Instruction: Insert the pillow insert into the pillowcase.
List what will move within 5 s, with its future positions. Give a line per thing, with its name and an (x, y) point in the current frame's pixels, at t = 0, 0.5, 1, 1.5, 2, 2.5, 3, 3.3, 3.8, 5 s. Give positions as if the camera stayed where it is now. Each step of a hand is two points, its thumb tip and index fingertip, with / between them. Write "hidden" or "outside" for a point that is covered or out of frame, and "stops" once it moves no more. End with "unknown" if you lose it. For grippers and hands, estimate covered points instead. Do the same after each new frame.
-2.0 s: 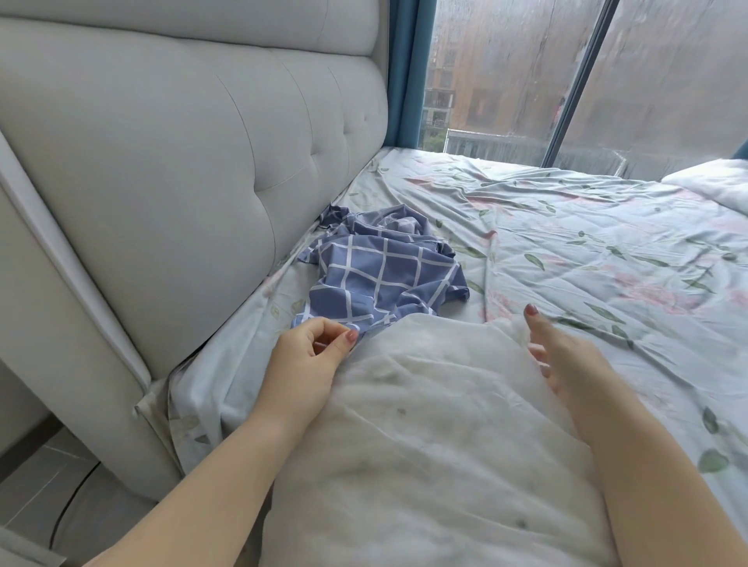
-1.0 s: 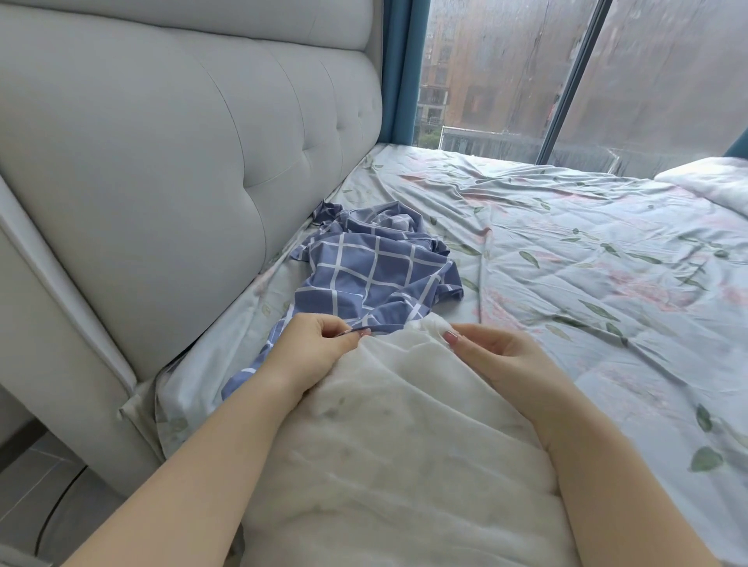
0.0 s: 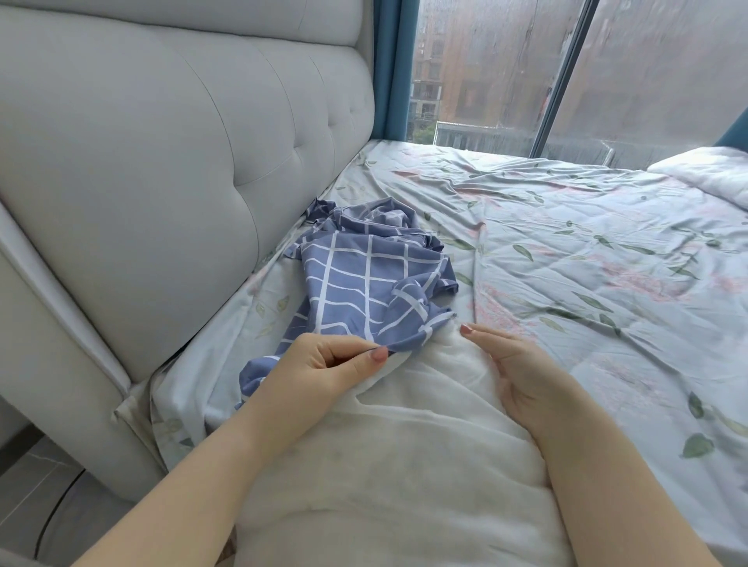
white pillow insert: (403, 462) (408, 468) (403, 482) (402, 482) (403, 504) (404, 527) (404, 527) (355, 519) (327, 530) hidden
blue checked pillowcase: (362, 298) (359, 309) (363, 321) (367, 314) (366, 320) (384, 344) (382, 330) (380, 318) (381, 312) (376, 162)
left hand: (387, 349)/(400, 373) (407, 376)/(429, 393) (405, 410)/(433, 388) (366, 382)/(389, 372) (382, 393)/(393, 406) (402, 451)/(412, 459) (280, 338)/(273, 365) (258, 337)/(253, 368) (289, 309)/(337, 353) (269, 136)/(325, 168)
right hand: (453, 335)/(442, 328) (505, 296)/(424, 347) (474, 328)/(472, 331) (509, 356)/(488, 354) (506, 335)/(474, 357) (541, 356)/(543, 422) (526, 350)/(522, 412) (394, 375)/(396, 369) (345, 381)/(362, 337) (335, 162)/(434, 194)

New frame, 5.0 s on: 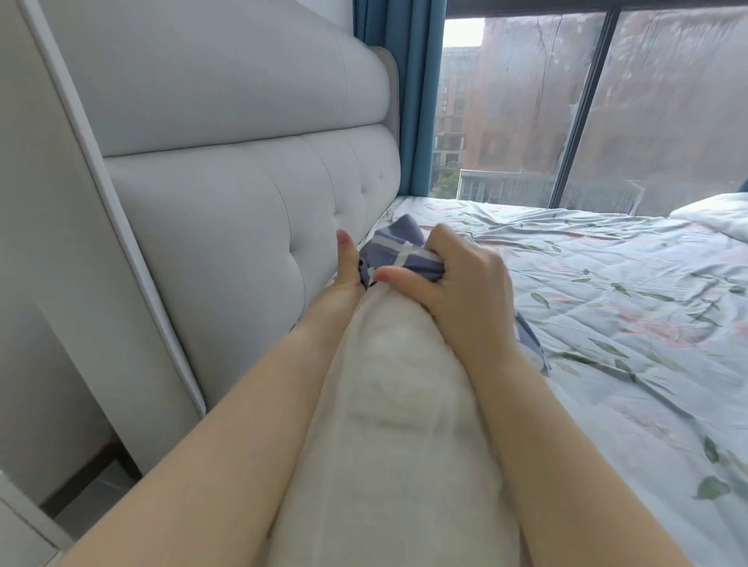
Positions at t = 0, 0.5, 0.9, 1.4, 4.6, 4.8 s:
white pillow insert: (397, 438) (370, 437) (441, 427) (407, 467) (399, 465) (400, 480)
blue checked pillowcase: (403, 251) (417, 336) (405, 343) (385, 369) (393, 372) (429, 373)
left hand: (329, 231)/(367, 250) (332, 331)/(370, 350) (342, 343)/(376, 346) (335, 427)/(353, 423) (318, 369)/(336, 411) (411, 297)/(405, 336)
right hand: (379, 263)/(442, 275) (386, 355)/(401, 380) (423, 347)/(408, 381) (438, 328)/(422, 370) (433, 398)/(353, 369) (382, 371)/(346, 386)

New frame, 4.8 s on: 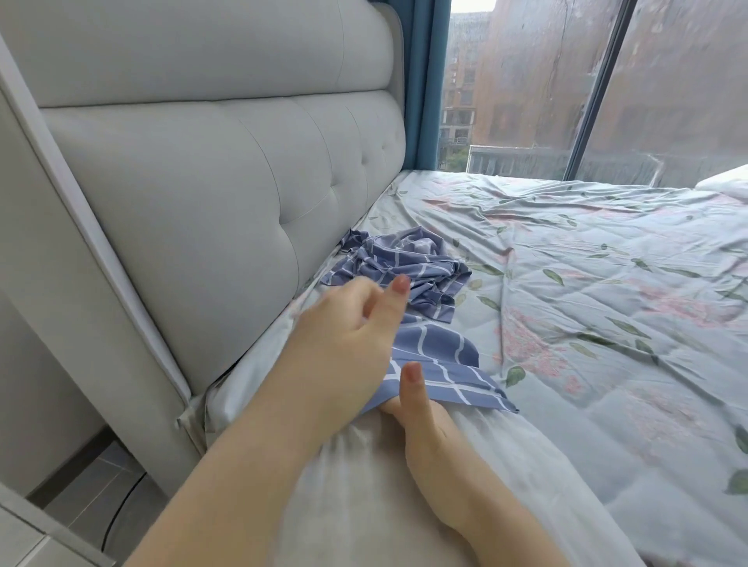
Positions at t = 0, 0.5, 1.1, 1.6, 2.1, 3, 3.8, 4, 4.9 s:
white pillow insert: (380, 497) (492, 513) (508, 506) (472, 496) (473, 516) (443, 511) (463, 461) (467, 451) (481, 481)
blue checked pillowcase: (427, 357) (375, 369) (373, 347) (352, 353) (362, 371) (420, 375) (463, 300) (473, 283) (475, 338)
left hand: (403, 267)/(398, 314) (478, 371)/(456, 397) (479, 332)/(452, 413) (495, 311)/(466, 338) (514, 351)/(471, 385) (362, 376)/(354, 400) unknown
right hand: (372, 355)/(333, 371) (567, 409)/(510, 482) (628, 315)/(460, 335) (580, 350)/(459, 336) (583, 367)/(446, 376) (551, 395)/(508, 401) unknown

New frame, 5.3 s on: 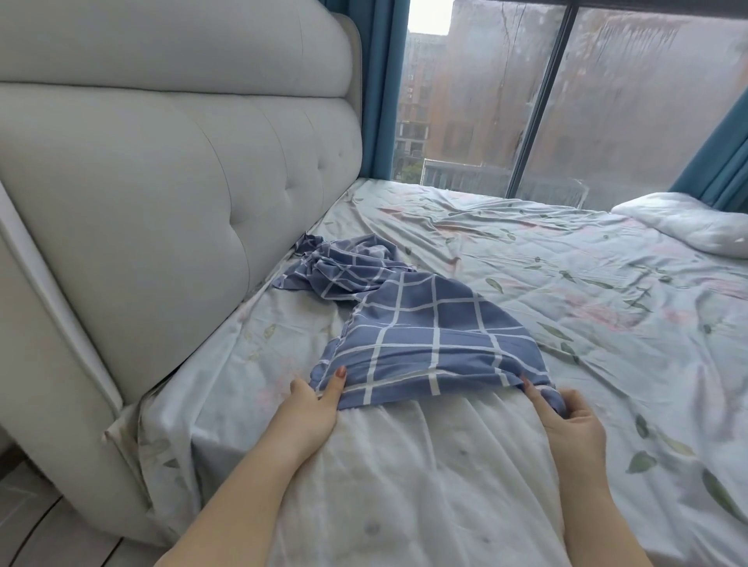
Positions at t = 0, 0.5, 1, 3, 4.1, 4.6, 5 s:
white pillow insert: (427, 474) (441, 474) (437, 483) (336, 436) (330, 430) (318, 441) (311, 454)
blue checked pillowcase: (427, 339) (434, 334) (430, 341) (360, 222) (385, 305) (397, 317) (390, 323)
left hand: (339, 364)/(314, 385) (398, 364)/(385, 348) (417, 388)/(400, 396) (442, 272)/(421, 280) (383, 343)/(359, 347) (357, 340)/(365, 338) (375, 389)/(379, 373)
right hand: (518, 383)/(547, 411) (554, 356)/(506, 378) (570, 351)/(527, 411) (491, 286)/(491, 342) (438, 334)/(391, 346) (447, 364)/(378, 350) (466, 349)/(399, 383)

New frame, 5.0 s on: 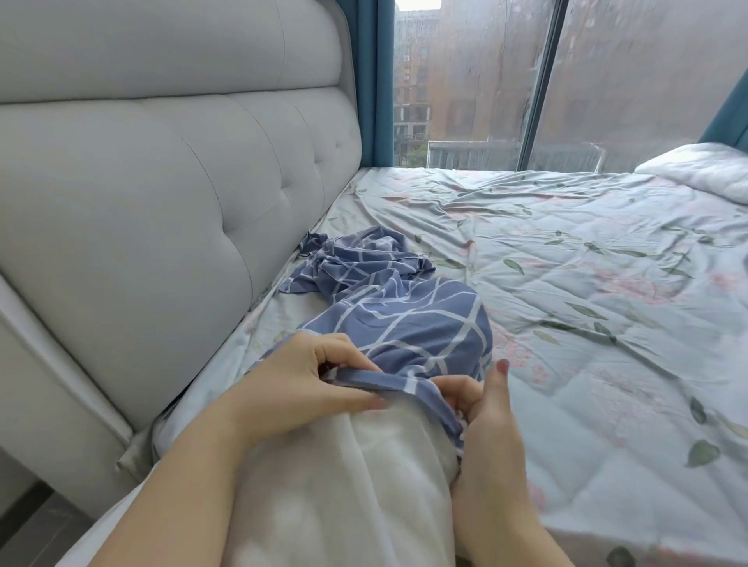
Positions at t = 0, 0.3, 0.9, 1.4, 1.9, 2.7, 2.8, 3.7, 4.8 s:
white pillow insert: (321, 485) (337, 483) (335, 504) (335, 504) (349, 485) (325, 473) (323, 472) (320, 459) (320, 459)
blue checked pillowcase: (397, 327) (406, 329) (402, 346) (393, 354) (370, 330) (358, 312) (360, 308) (344, 307) (321, 310)
left hand: (387, 404)/(390, 386) (406, 353)/(397, 371) (417, 362)/(421, 395) (397, 403)/(374, 426) (382, 369)/(393, 370) (376, 352)/(370, 356) (377, 343)/(369, 350) (402, 356)/(377, 343) (398, 331)/(402, 315)
right hand: (488, 350)/(414, 395) (495, 350)/(445, 381) (477, 368)/(468, 379) (464, 369)/(480, 366) (442, 321)/(415, 333) (405, 363)/(390, 345) (402, 361)/(391, 350) (410, 350)/(415, 359) (414, 317)/(403, 317)

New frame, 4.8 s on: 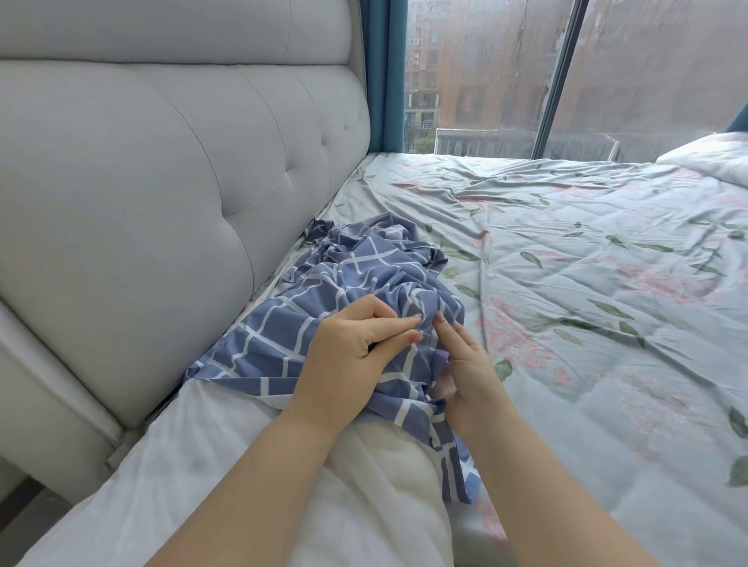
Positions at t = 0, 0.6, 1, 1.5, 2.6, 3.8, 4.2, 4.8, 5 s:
blue checked pillowcase: (327, 304) (312, 308) (312, 304) (377, 336) (336, 302) (363, 320) (366, 320) (346, 345) (354, 334)
left hand: (415, 330)/(419, 312) (417, 340)/(418, 301) (411, 332)/(389, 326) (398, 321)/(378, 324) (414, 338)/(412, 327) (384, 351)/(361, 367) (374, 331)/(336, 383) (375, 390)/(345, 434) (356, 349)/(342, 385)
right hand: (431, 314)/(417, 313) (442, 321)/(421, 308) (439, 323)/(427, 328) (433, 335)/(428, 339) (420, 347)/(418, 333) (396, 395)/(424, 390) (406, 382)/(425, 414) (440, 373)/(444, 391) (420, 393)/(413, 378)

